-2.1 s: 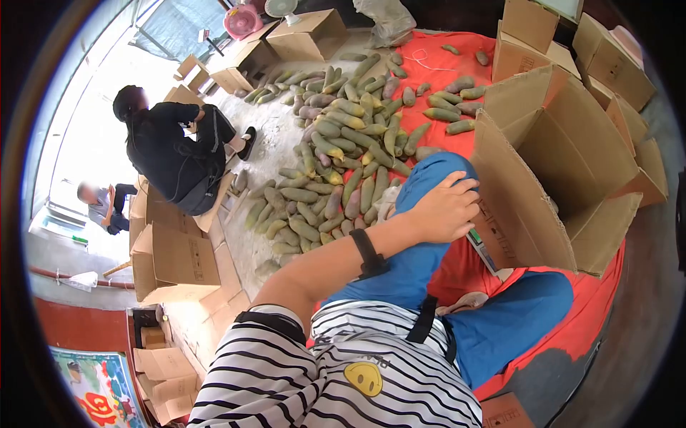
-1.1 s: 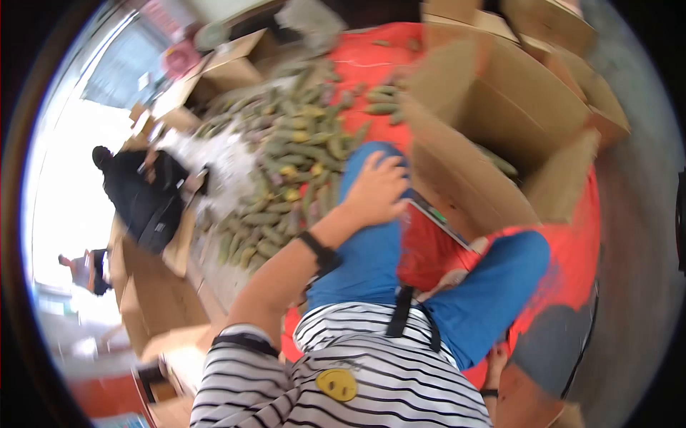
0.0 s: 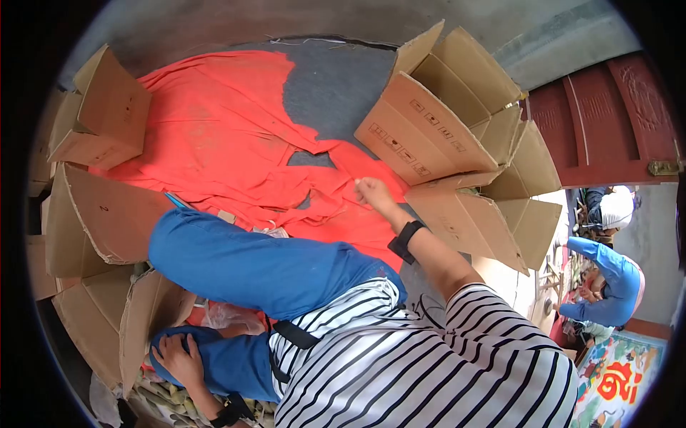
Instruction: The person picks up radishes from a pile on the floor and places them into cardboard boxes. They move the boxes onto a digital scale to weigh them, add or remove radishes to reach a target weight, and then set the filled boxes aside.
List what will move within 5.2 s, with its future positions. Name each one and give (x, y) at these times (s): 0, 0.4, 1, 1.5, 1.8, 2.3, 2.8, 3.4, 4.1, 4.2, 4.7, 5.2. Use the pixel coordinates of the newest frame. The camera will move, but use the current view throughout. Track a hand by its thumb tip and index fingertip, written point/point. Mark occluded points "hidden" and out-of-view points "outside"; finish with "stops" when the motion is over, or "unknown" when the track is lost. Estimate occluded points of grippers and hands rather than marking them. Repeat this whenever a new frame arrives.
cardboard box filled with radishes: (113, 273) (113, 273) (113, 273) (113, 273) (113, 273) (113, 273) (113, 273) (113, 273) (105, 269) (106, 267) (110, 242) (257, 133)
left hand: (187, 337)/(180, 339) (188, 339)/(180, 339) (184, 349)/(176, 349) (182, 342)/(173, 340) (181, 343)/(172, 343) (181, 341)/(150, 329) (176, 340)/(147, 329) (183, 355)/(172, 350) (108, 373)/(114, 374) (106, 368)/(112, 370) (97, 348)/(101, 345) (157, 229)/(162, 253)
right hand: (355, 179)/(354, 192) (390, 139)/(390, 135) (388, 116)/(385, 114) (329, 104)/(328, 111) (185, 211)/(189, 214) outside (253, 237)/(262, 249) (266, 212)/(274, 215) (83, 225)/(99, 198) (89, 214)/(103, 195) (118, 171)/(129, 163) (335, 63)/(354, 73)

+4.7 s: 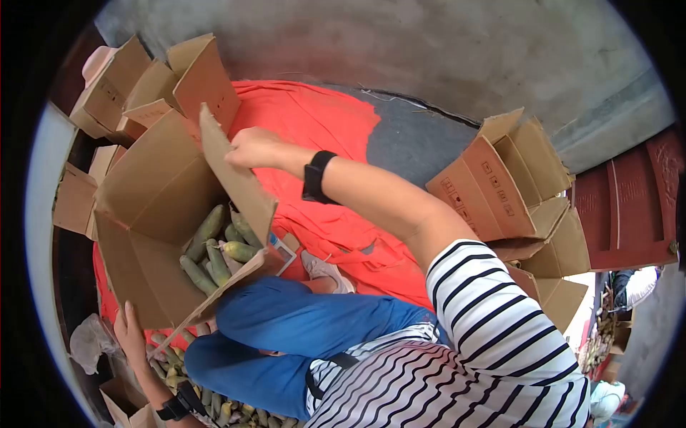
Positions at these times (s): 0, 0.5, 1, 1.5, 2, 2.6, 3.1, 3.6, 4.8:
cardboard box filled with radishes: (182, 219) (363, 177) (424, 179) stops
open brown cardboard box: (193, 86) (193, 86) (193, 86) (193, 86) (193, 86) (193, 86) (166, 114) (169, 117) (168, 209)
left hand: (128, 305)/(132, 304) (306, 228)/(294, 248) (362, 245)/(352, 247) (228, 332)/(218, 331) (241, 333)/(229, 328) (228, 266)/(218, 259) (217, 265)/(216, 260) (213, 261)/(212, 260) (194, 255)/(179, 248)
right hand: (232, 161)/(241, 159) (449, 143)/(458, 152) (476, 162)/(481, 164) (340, 298)/(341, 289) (278, 260)/(282, 255) (226, 179)/(232, 175) (180, 91)/(170, 86) (184, 97)/(185, 96) (123, 192)/(120, 180)

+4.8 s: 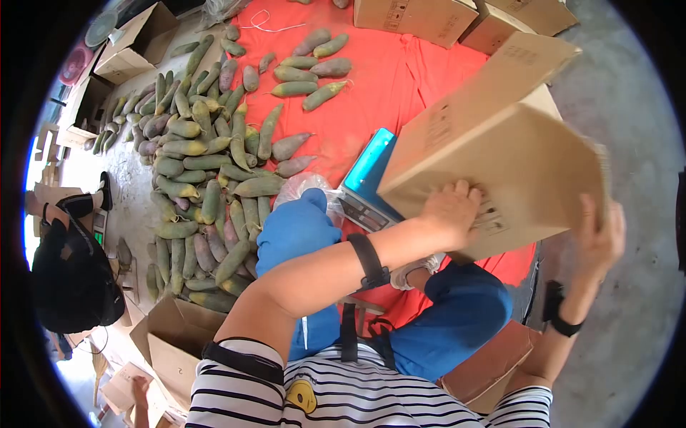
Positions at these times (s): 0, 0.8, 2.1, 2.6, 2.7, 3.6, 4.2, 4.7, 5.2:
open brown cardboard box: (493, 155) (449, 164) (465, 179) stops
pale green radish: hidden (217, 244) (217, 244) (217, 244) (211, 236) (248, 220) (436, 146) (452, 178) (452, 178)
left hand: (475, 230)/(473, 197) (461, 297)/(482, 274) (465, 367)/(470, 348) (220, 232)/(213, 237) (222, 241)/(213, 243) (247, 235)/(247, 229) (483, 223)/(495, 198) (469, 231)/(484, 219) (267, 214)/(265, 205)
right hand: (587, 197)/(598, 197) (427, 252)/(436, 240) (424, 272)/(407, 265) (401, 264)/(390, 255) (399, 261)/(390, 253) (376, 272)/(384, 260) (391, 269)/(396, 262) (397, 268)/(400, 266) (403, 273)/(405, 268)

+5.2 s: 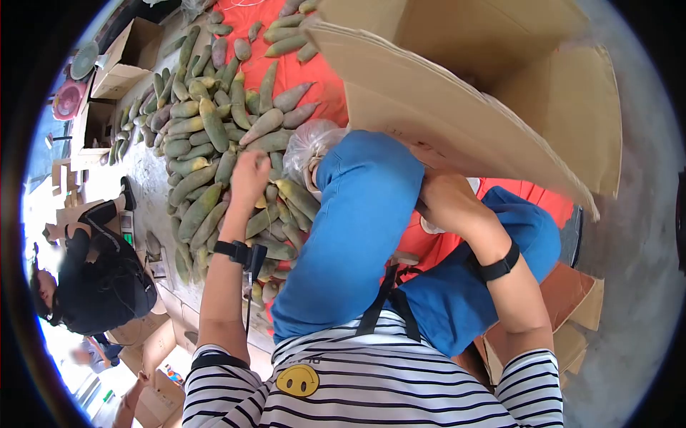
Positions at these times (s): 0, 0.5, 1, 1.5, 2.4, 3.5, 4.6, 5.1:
green radish with yellow tip: (298, 199) (298, 199) (299, 204) (232, 154) (513, 119) hidden hidden hidden
left hand: (265, 160)/(262, 152) (272, 187)/(264, 182) (279, 198)/(278, 204) (171, 191)/(198, 185) (548, 137)/(528, 113) (488, 179)/(505, 135) (461, 178)/(516, 119) (265, 192)/(255, 184)
right hand: (419, 199)/(422, 193) (421, 201)/(416, 189) (419, 196)/(418, 195) (428, 196)/(423, 196) (418, 194)/(424, 189) (421, 187)/(414, 172) (431, 192)/(430, 184) (444, 203)/(442, 193)

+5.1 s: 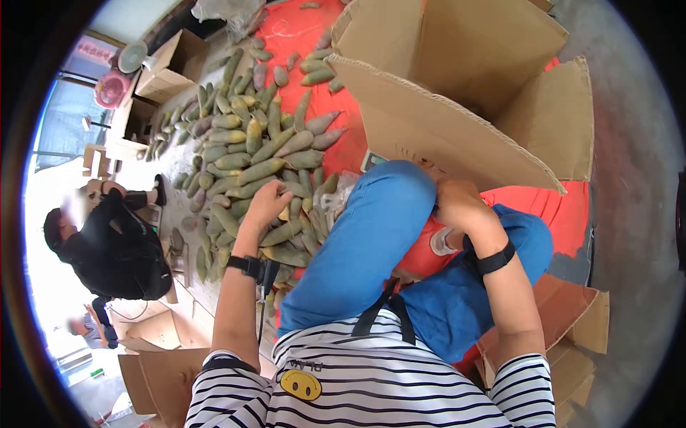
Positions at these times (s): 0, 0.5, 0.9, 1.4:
small green radish: (327, 186) (327, 186) (330, 182) (312, 178)
left hand: (290, 192)/(282, 186) (313, 207)/(311, 206) (329, 193)/(323, 185) (318, 195)/(304, 183)
right hand: (440, 209)/(439, 201) (432, 205)/(433, 188) (427, 204)/(431, 190) (428, 196)/(432, 187)

